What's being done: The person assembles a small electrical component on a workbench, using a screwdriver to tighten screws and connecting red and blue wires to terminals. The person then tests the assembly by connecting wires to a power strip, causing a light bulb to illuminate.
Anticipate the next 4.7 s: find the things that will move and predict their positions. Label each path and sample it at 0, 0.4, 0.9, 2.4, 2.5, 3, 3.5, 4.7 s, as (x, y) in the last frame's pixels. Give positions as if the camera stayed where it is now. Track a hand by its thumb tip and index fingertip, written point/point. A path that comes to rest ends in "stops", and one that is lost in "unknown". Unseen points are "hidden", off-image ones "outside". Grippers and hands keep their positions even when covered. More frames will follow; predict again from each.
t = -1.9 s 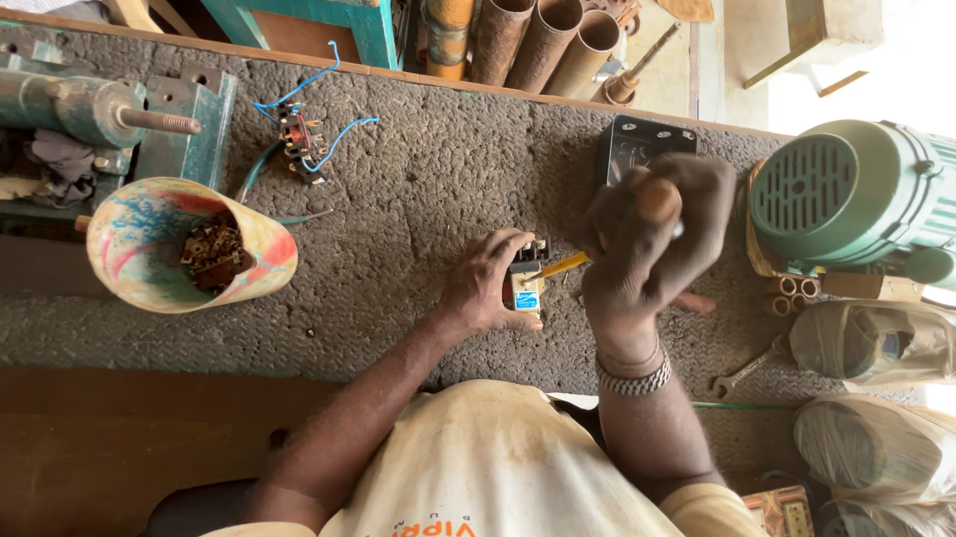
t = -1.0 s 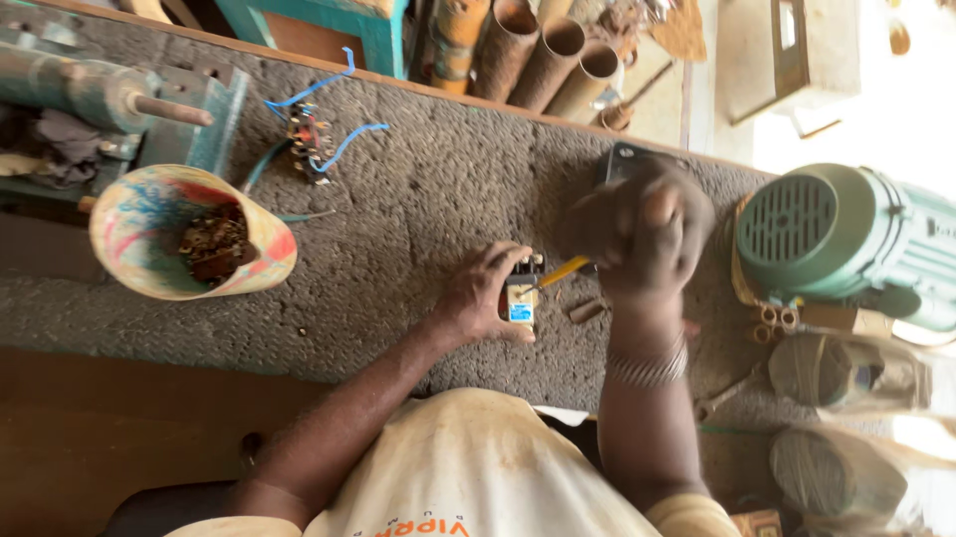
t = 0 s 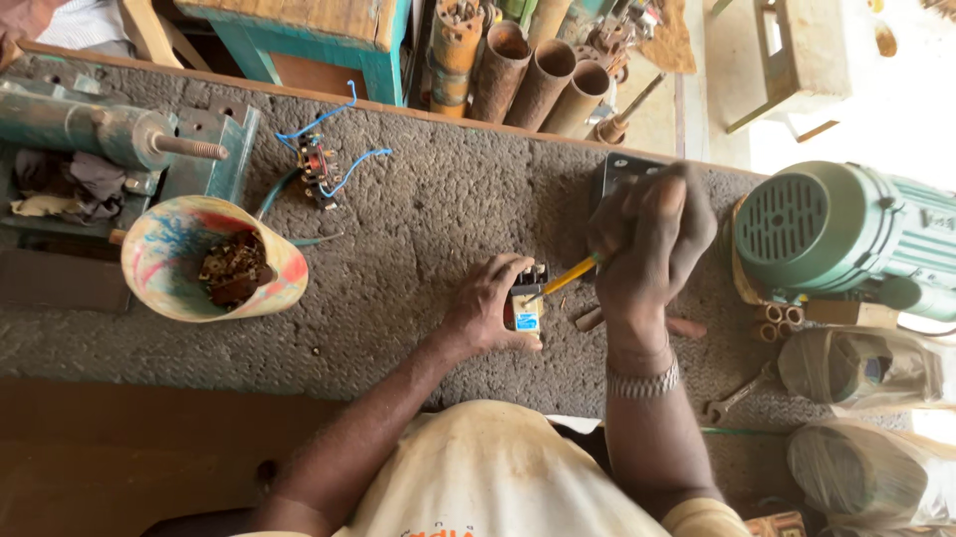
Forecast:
green-handled screwdriver with yellow shaft: (584, 265) (576, 274) (578, 274) (575, 265) (573, 267) (577, 263) (566, 271) (712, 355)
left hand: (538, 358)/(525, 260) (536, 358)/(524, 260) (540, 357)/(524, 262) (536, 358)/(549, 285) (536, 358)/(548, 286) (535, 358)/(549, 282) (533, 356)/(549, 284) (496, 277)/(491, 252)
right hand: (663, 199)/(617, 222) (642, 197)/(599, 234) (666, 219)/(626, 247) (676, 202)/(647, 243) (678, 201)/(648, 243) (680, 195)/(649, 229) (679, 212)/(634, 254) (624, 308)/(633, 313)

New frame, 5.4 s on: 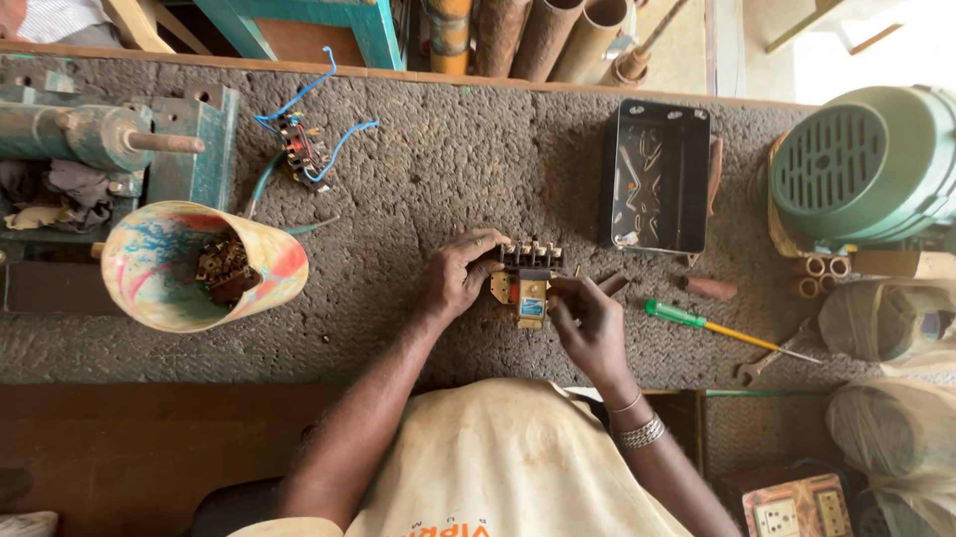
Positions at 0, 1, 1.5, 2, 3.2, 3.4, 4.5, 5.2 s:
left hand: (501, 261)/(504, 239) (500, 261)/(505, 240) (518, 278)/(510, 255) (531, 279)/(525, 261) (525, 278)/(521, 263) stops
right hand: (548, 299)/(547, 283) (553, 278)/(558, 257) (557, 271)/(561, 245) stops

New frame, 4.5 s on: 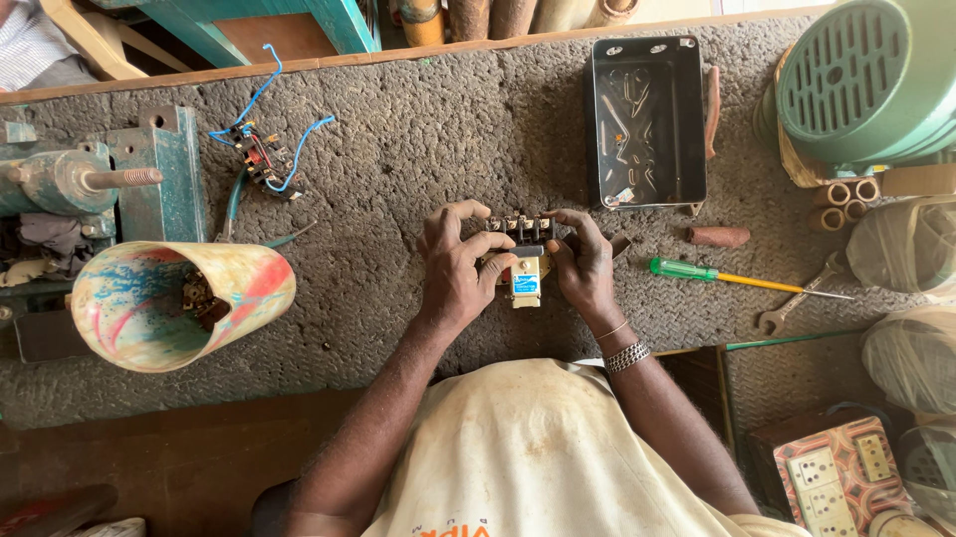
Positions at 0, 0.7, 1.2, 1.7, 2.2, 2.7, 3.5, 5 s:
electrical contactor with blue label: (524, 263) (525, 259) (530, 264) (546, 248) stops
red test lead with orange plug: hidden hidden hidden hidden outside outside outside (742, 505)
left hand: (517, 261)/(506, 249) (519, 256)/(504, 242) (529, 256)/(514, 241) (484, 263)/(470, 243) (512, 264)/(491, 249) (604, 376)/(603, 358) outside (597, 326)/(599, 330)
right hand: (552, 241)/(552, 215) (554, 240)/(557, 214) (563, 241)/(568, 213) (579, 236)/(593, 204) (647, 410)/(655, 401) outside outside outside

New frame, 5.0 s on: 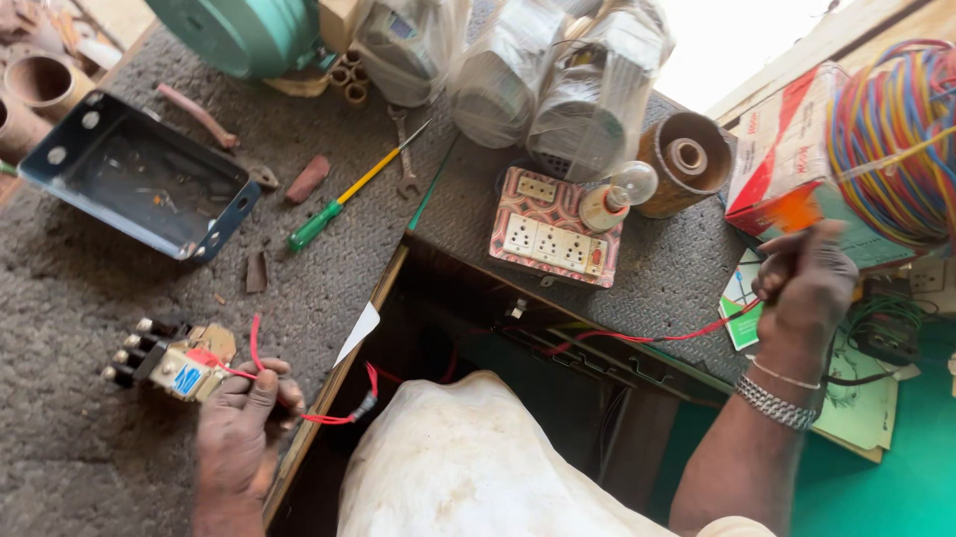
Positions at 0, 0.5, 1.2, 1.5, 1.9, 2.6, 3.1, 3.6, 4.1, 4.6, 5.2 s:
red test lead with orange plug: (358, 413) (369, 431) (380, 430) (389, 429) (371, 419) (373, 470) (381, 454) (368, 451) (379, 417) (367, 457) (370, 458)
left hand: (269, 373)/(281, 368) (348, 374)/(354, 362) (367, 379)/(374, 375) (378, 379)/(382, 368) (386, 378)/(382, 379) (350, 395)/(364, 399) (365, 390)/(370, 376) (357, 378)/(373, 380) (362, 378)/(375, 381) (352, 384)/(368, 379) (354, 385)/(369, 380)
right hand: (830, 223)/(774, 236) (540, 197)/(542, 184) (568, 169)/(554, 161) (561, 176)/(551, 164) (387, 369)/(373, 368) (379, 361)/(370, 357) (376, 376)/(376, 373) (379, 392)/(369, 384) (557, 177)/(552, 159) (553, 169)/(547, 165) (596, 195)/(614, 173)

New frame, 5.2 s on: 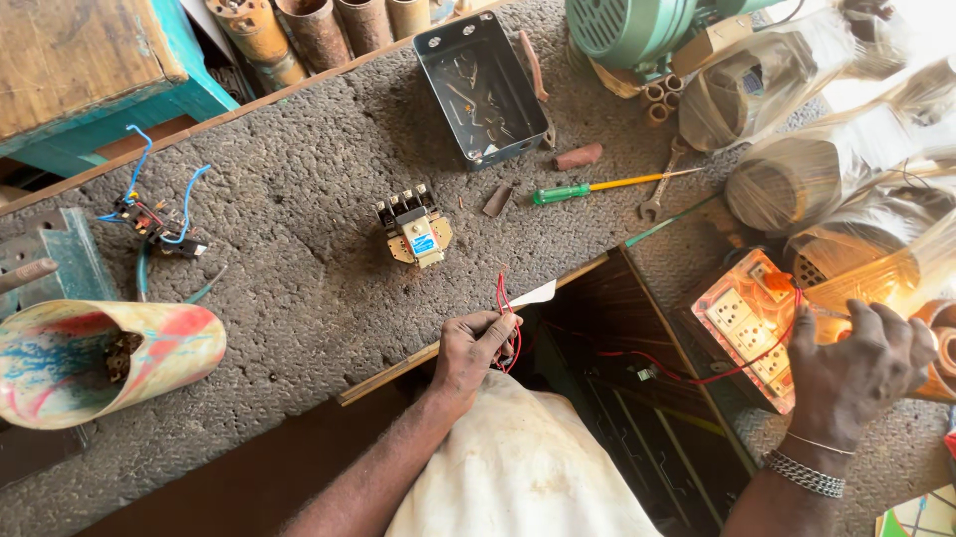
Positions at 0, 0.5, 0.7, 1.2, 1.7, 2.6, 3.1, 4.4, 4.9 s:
red test lead with orange plug: (509, 365) (512, 368) (510, 369) (455, 363) (427, 348) (438, 349) stops
left hand: (512, 319)/(520, 327) (514, 322)/(522, 328) (513, 322)/(522, 328) (436, 313)/(445, 318) (368, 304)/(369, 299) (378, 310)/(375, 303) stops
right hand: (812, 331)/(847, 325) (799, 323)/(834, 317) (652, 323)/(662, 304) (472, 321)/(472, 308) (465, 268)/(467, 262) (471, 282)/(471, 279) stops

